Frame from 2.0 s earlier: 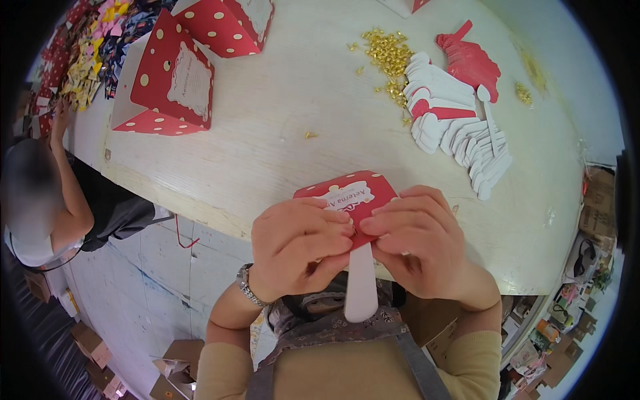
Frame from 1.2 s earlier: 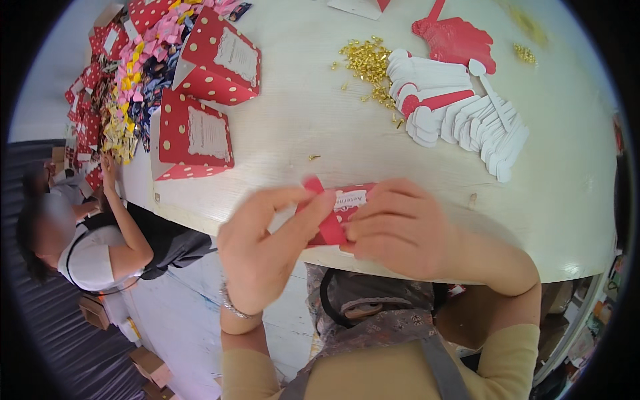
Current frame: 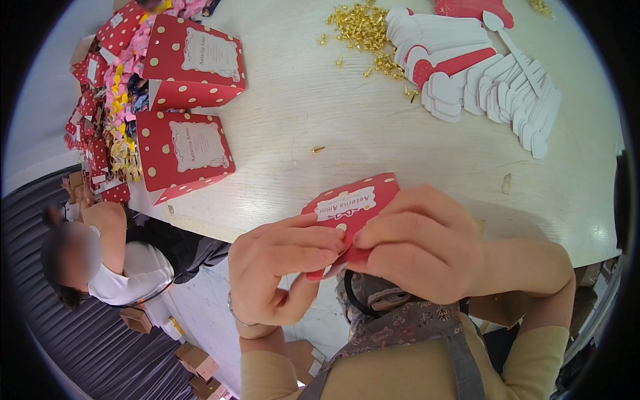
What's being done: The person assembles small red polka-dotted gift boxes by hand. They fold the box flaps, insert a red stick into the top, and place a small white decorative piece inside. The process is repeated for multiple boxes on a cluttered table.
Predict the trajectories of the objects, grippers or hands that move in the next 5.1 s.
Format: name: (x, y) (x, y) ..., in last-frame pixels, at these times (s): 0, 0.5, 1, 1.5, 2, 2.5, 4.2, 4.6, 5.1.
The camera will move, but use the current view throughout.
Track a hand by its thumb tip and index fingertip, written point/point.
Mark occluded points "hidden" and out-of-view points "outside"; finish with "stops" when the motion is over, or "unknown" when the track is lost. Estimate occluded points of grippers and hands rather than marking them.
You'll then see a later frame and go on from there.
red polka-dot gift box: (350, 215) (346, 221) (347, 217) (343, 240) (357, 250) (355, 249) hidden hidden hidden
red polka-dot gift box: (185, 152) (185, 152) (185, 152) (185, 152) (185, 152) (185, 152) (379, 175) (384, 185) (391, 193)
red and white paper strip tag: (328, 266) (338, 272) (344, 269) (350, 265) (357, 262) (355, 236) hidden hidden hidden
left hand: (330, 256)/(326, 255) (346, 253)/(332, 248) (344, 250)/(332, 250) (345, 252)/(310, 242) (354, 252)/(335, 246) (355, 242)/(325, 220) (332, 238)/(301, 196) (336, 200)/(342, 194) (345, 183)/(342, 160)
right hand: (376, 262)/(381, 253) (370, 262)/(367, 253) (362, 259)/(370, 249) (370, 261)/(370, 257) (379, 253)/(375, 257) (355, 250)/(357, 240) (405, 239)/(438, 177) (405, 198)/(424, 184) (407, 171)/(401, 122)

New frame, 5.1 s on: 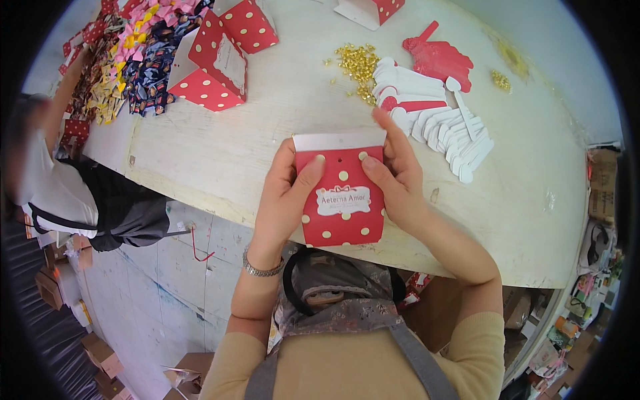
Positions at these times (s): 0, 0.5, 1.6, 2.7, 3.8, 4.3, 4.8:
red polka-dot gift box: (340, 192) (346, 205) (328, 191) (370, 206) (312, 192) (316, 179) (316, 193)
red and white paper strip tag: (461, 105) (461, 105) (461, 105) (461, 105) (454, 98) (419, 139) (372, 158)
left hand: (319, 157)/(320, 142) (317, 174)/(325, 165) (331, 264)/(293, 191) (352, 223)/(324, 185) (307, 185)/(295, 175) (289, 171)/(294, 166) (322, 206)/(322, 203)
right hand: (366, 158)/(370, 126) (370, 170)/(367, 167) (341, 258)/(311, 238) (389, 217)/(405, 205) (423, 112)/(424, 113) (419, 124)/(414, 111) (349, 209)/(351, 206)

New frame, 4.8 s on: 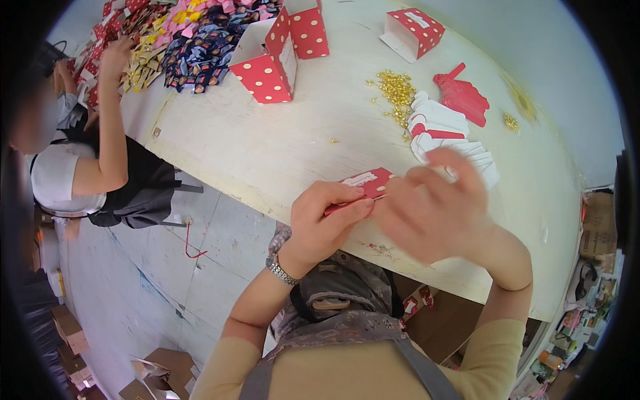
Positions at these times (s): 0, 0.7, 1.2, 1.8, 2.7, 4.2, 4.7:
red polka-dot gift box: (358, 190) (347, 189) (357, 181) (355, 186) (362, 193) (363, 193) (351, 176)
red and white paper strip tag: (428, 165) (355, 181) (374, 170) (378, 211) (384, 215) (401, 235) (347, 118)
small gold split pin: hidden hidden (339, 195) hidden hidden hidden (360, 176)
left hand: (357, 205)/(362, 200) (320, 184)/(313, 175) (332, 193)/(330, 182) (347, 204)/(346, 201) (358, 220)/(354, 211) (357, 214)/(352, 207) (344, 160)/(341, 154)
right hand: (392, 204)/(397, 200) (386, 179)/(385, 170) (351, 207)/(353, 199) (366, 215)/(370, 207) (394, 231)/(388, 223) (392, 232)/(384, 227) (370, 183)/(376, 172)

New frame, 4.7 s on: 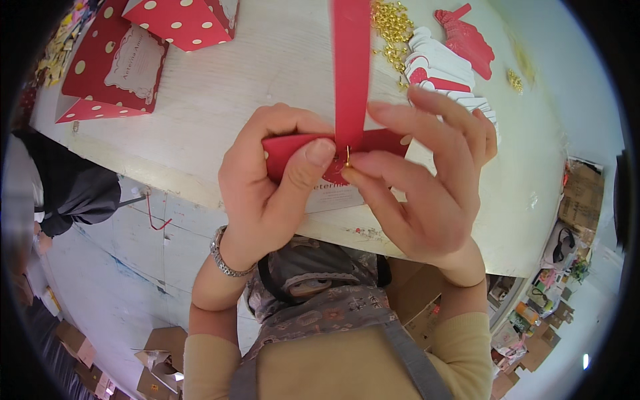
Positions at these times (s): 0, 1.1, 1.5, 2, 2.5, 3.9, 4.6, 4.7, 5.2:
red polka-dot gift box: (335, 168) (349, 172) (349, 213) (346, 189) (346, 186) (332, 194) (343, 200) (342, 205) (348, 218)
red and white paper strip tag: (351, 90) (354, 94) (359, 154) (329, 224) (325, 227) (339, 255) (339, 243) (344, 234) (355, 205)
left hand: (322, 143)/(315, 128) (335, 121)/(324, 116) (355, 192)/(337, 189) (304, 214)/(330, 196) (307, 219)/(308, 207) (318, 244)/(325, 217) (323, 226)/(328, 216) (326, 222)/(330, 206) (328, 211)/(327, 199)
right hand: (362, 169)/(374, 158) (369, 133)/(379, 117) (348, 214)/(376, 208) (346, 241)/(367, 231) (353, 246)/(365, 234) (351, 236)/(354, 226) (351, 231)/(362, 225) (352, 229)/(364, 218) (352, 219)/(359, 194)

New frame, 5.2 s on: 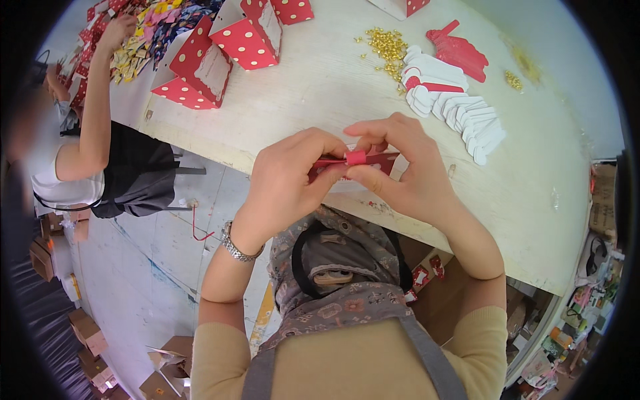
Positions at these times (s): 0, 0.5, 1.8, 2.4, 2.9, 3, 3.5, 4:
red polka-dot gift box: (352, 168) (368, 180) hidden hidden hidden hidden hidden hidden
red polka-dot gift box: (247, 33) (247, 33) (354, 113) (342, 146) (357, 144) (358, 144) (359, 150) (358, 158)
red and white paper strip tag: (356, 158) (375, 174) hidden hidden hidden hidden hidden hidden
left hand: (340, 169)/(337, 155) (350, 193)/(348, 163) (329, 126)/(303, 95) (319, 128)/(310, 111) (329, 112)/(327, 110) (331, 114)/(326, 112) (340, 110)/(329, 87) (336, 124)/(348, 120)
right hand: (353, 164)/(355, 143) (378, 188)/(380, 178) (362, 152)/(391, 113) (368, 150)/(386, 133) (388, 129)/(400, 122) (388, 125)/(399, 115) (384, 112)/(384, 95) (389, 122)/(387, 118)

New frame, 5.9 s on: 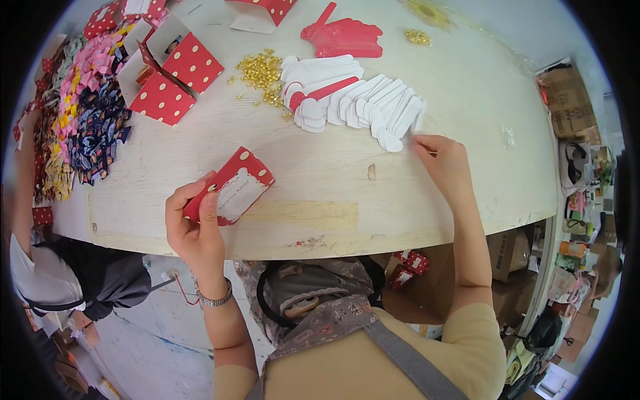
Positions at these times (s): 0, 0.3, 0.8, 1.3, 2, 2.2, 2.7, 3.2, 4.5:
red polka-dot gift box: (232, 187) (235, 184) (235, 178) (218, 178) (218, 176) (217, 177) (222, 181) (224, 175) (242, 186)
red and white paper strip tag: (418, 122) (425, 127) (276, 116) (201, 158) (182, 156) (181, 159) (199, 179) (241, 219) (282, 216)
left hand: (209, 194)/(199, 184) (215, 189)/(203, 178) (214, 185)/(218, 174) (217, 179)/(202, 175) (203, 171)/(179, 163) (199, 170)/(184, 165) (216, 183)/(205, 179) (226, 195)/(222, 194) (243, 216)/(230, 218)
right hand: (413, 147)/(417, 141) (432, 152)/(433, 150) (298, 162)/(291, 154) (233, 180)/(234, 177) (261, 106)/(264, 100) (270, 105)/(270, 102) (234, 192)/(227, 183) (237, 200)/(233, 190) (290, 213)/(264, 214)

